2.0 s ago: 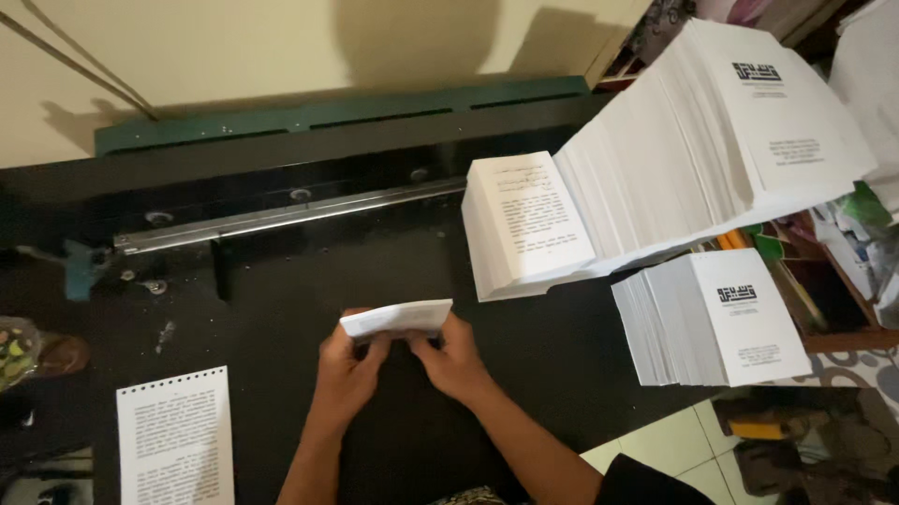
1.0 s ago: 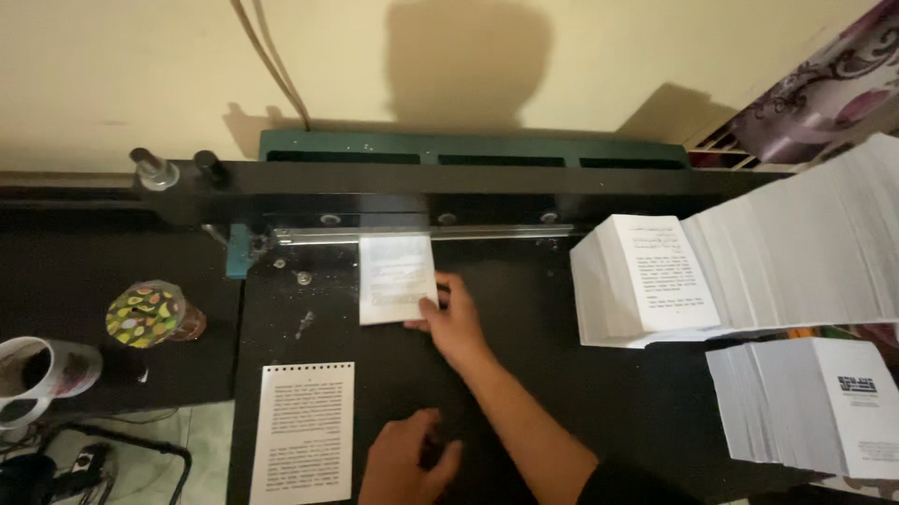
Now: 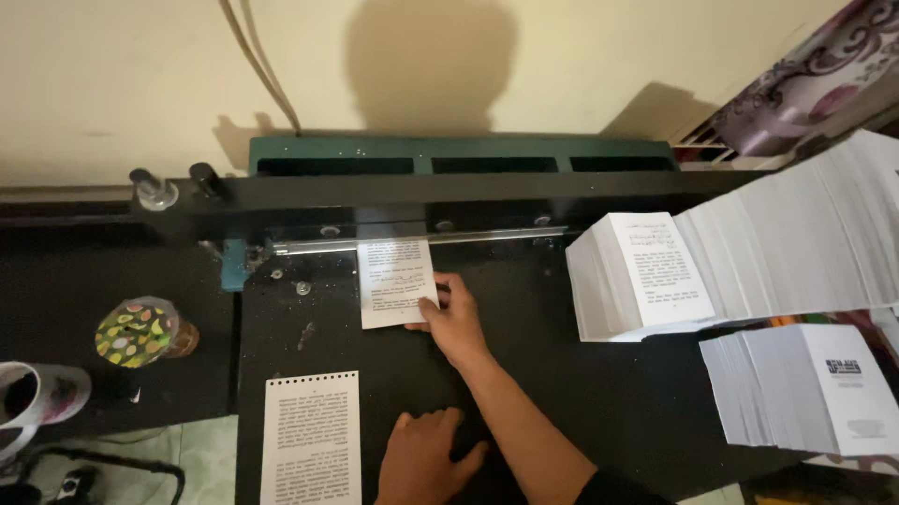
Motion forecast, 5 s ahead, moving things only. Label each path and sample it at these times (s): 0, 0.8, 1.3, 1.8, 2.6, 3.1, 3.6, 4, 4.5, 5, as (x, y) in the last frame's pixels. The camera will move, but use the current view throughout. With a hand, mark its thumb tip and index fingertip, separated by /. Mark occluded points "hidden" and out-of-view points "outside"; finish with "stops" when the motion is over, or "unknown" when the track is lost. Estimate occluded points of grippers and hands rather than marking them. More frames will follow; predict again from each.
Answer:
bundle of printed pages: (398, 283) (483, 340) (377, 403) (347, 399) hidden hidden (321, 439) stops
bundle of printed pages with Arabic heading: (662, 268) (662, 268) (662, 268) (662, 268) (640, 270) (626, 267) (662, 266) (659, 276) (600, 276) (509, 257)
bundle of printed text pages: hidden hidden hidden hidden hidden hidden hidden hidden (679, 280) (628, 265)
left hand: (486, 456)/(459, 446) (412, 393)/(424, 369) (392, 410)/(355, 390) (391, 412)/(332, 401) (622, 269)/(607, 252) (621, 268)/(606, 245) (644, 266)/(636, 235) (638, 268)/(643, 248) (595, 293)/(594, 263) (500, 284)/(496, 248)
right hand: (422, 307)/(427, 290) (506, 361)/(502, 329) (513, 378)/(502, 364) (690, 354)/(701, 321) (692, 325)/(700, 297) (681, 332)/(679, 300) (725, 304)/(702, 288) (724, 319)/(705, 303) (726, 310)/(714, 299) (706, 283)/(707, 307)

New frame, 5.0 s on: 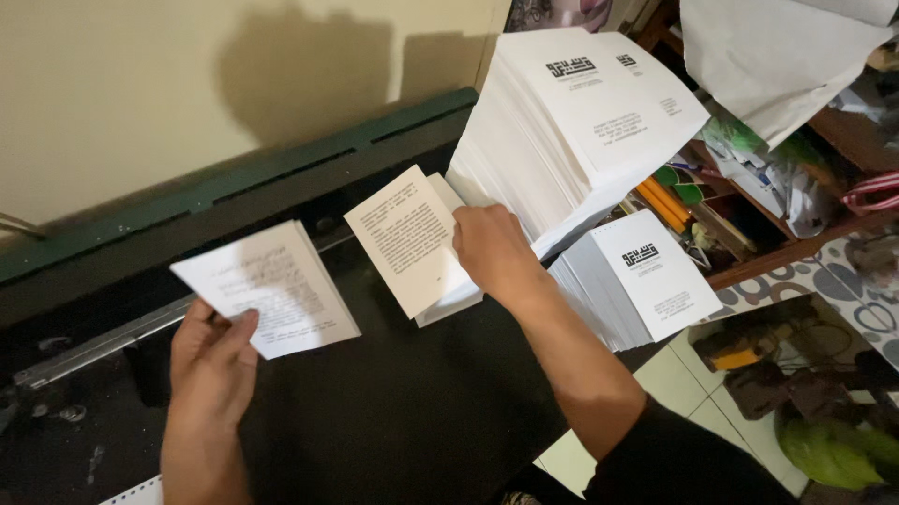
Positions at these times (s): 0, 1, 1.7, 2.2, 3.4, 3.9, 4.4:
bundle of printed pages with Arabic heading: (267, 290) (299, 388) (189, 403) (137, 381) (105, 385) (103, 385) (92, 389)
left hand: (255, 326)/(239, 290) (314, 397)/(310, 391) (194, 418)/(197, 410) (176, 492)/(159, 470) (138, 486)/(92, 462) (168, 462)/(90, 450) (163, 466)/(92, 450)
right hand: (469, 233)/(479, 255) (338, 396)/(329, 363) (270, 410)/(279, 368) (224, 381)/(229, 346) (209, 381)/(222, 341) stops

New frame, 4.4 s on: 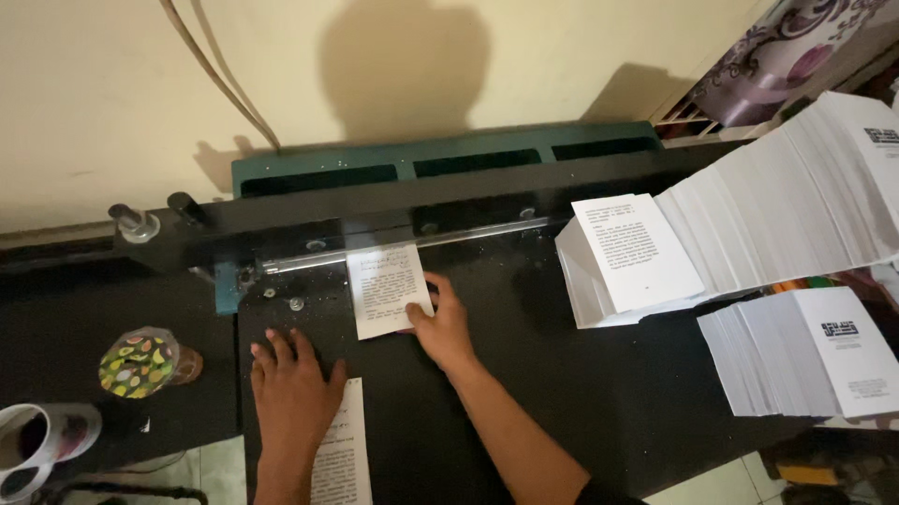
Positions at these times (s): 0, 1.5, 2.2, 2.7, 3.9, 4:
bundle of printed pages with Arabic heading: (389, 289) (323, 452) (330, 461) stops
bundle of printed text pages: (631, 252) (631, 252) (631, 252) (623, 252) (531, 367) (531, 362)
left hand: (342, 373)/(294, 339) (367, 441)/(295, 440) (596, 304)/(573, 273) (623, 272)/(602, 245) (548, 379)/(538, 375) (547, 377)/(533, 371)
right hand: (410, 315)/(421, 285) (516, 388)/(510, 376) (723, 343)/(739, 292) (690, 332)/(682, 293) (540, 378)/(541, 371) (544, 376)/(543, 368)

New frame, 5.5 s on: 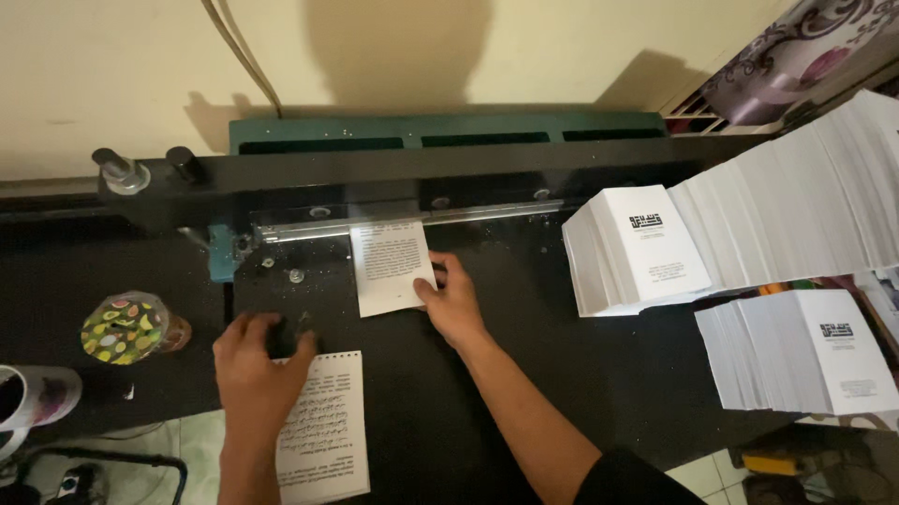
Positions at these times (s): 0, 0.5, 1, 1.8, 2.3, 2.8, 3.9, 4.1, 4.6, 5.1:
bundle of printed text pages: (393, 267) (395, 269) (410, 296) (399, 389) (316, 366) (312, 410) stops
bundle of pages with black logo cover: (656, 241) (656, 241) (656, 241) (656, 241) (656, 241) (659, 244) (559, 248) (501, 300) (519, 334) (504, 319)
left hand: (308, 344)/(279, 326) (327, 355)/(282, 316) (351, 347)/(326, 321) (404, 409)/(376, 368) (375, 369)/(287, 339) (646, 257)/(616, 246) (549, 285)/(548, 256) (491, 329)/(489, 312) (535, 347)/(529, 345) (525, 340)/(517, 330)
right hand: (419, 289)/(427, 267) (421, 292)/(427, 267) (439, 323)/(446, 294) (552, 365)/(547, 351) (692, 309)/(720, 267) (685, 284)/(711, 261) (663, 348)/(664, 349) (589, 359)/(612, 319) (532, 346)/(532, 340) (521, 338)/(522, 331)

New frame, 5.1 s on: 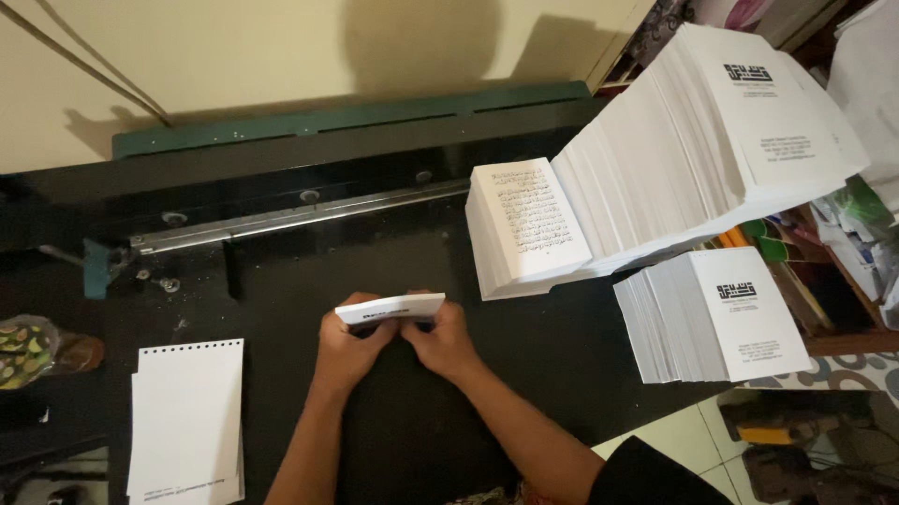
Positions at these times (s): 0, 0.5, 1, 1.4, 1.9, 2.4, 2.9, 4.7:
bundle of pages with black logo cover: (391, 310) (318, 296) (271, 283) (266, 268) (266, 268) (262, 266) (260, 266) (255, 396)
left hand: (400, 330)/(392, 320) (339, 315)/(328, 309) (231, 345)/(208, 313) (233, 376)/(204, 345) (234, 378)/(203, 343) (230, 377)/(201, 343) (230, 377)/(198, 344) (261, 433)/(260, 441)
right hand: (406, 328)/(405, 320) (366, 334)/(371, 292) (308, 313)/(316, 279) (299, 294)/(308, 261) (302, 296)/(312, 260) (297, 289)/(310, 256) (297, 289)/(312, 257) (327, 413)/(346, 360)

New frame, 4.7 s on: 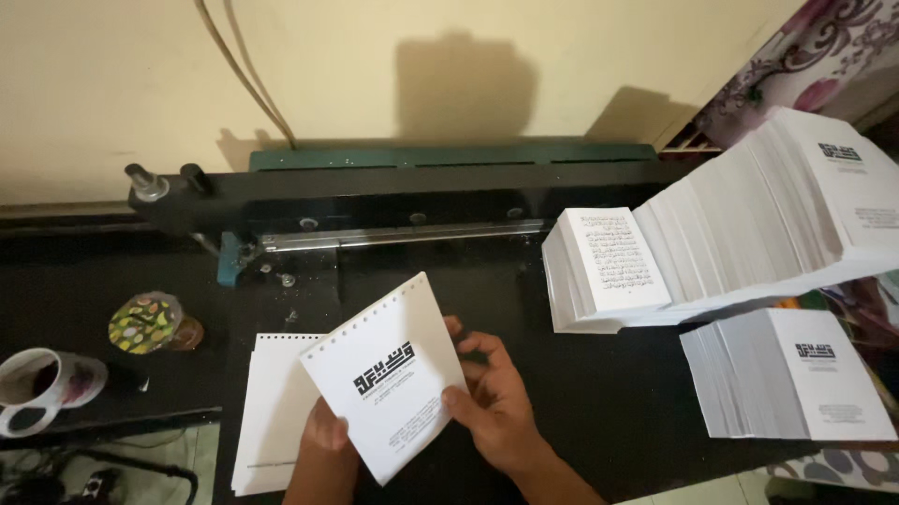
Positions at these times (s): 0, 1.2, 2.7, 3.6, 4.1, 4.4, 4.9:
bundle of pages with black logo cover: (388, 377) (287, 422) stops
bundle of pages with Arabic text: (617, 260) (617, 260) (572, 254) (459, 331) (465, 344) (461, 339) (442, 303)
left hand: (362, 421)/(360, 428) (474, 315)/(454, 291) (559, 266)/(543, 247) (465, 358)/(455, 332) (480, 352)/(474, 344) (479, 352)/(471, 342) (457, 341)/(456, 332)
right hand: (448, 401)/(460, 360) (646, 327)/(668, 288) (636, 301)/(658, 280) (483, 360)/(487, 341) (486, 348)/(483, 339) (484, 348)/(479, 338) (481, 344)/(492, 310)

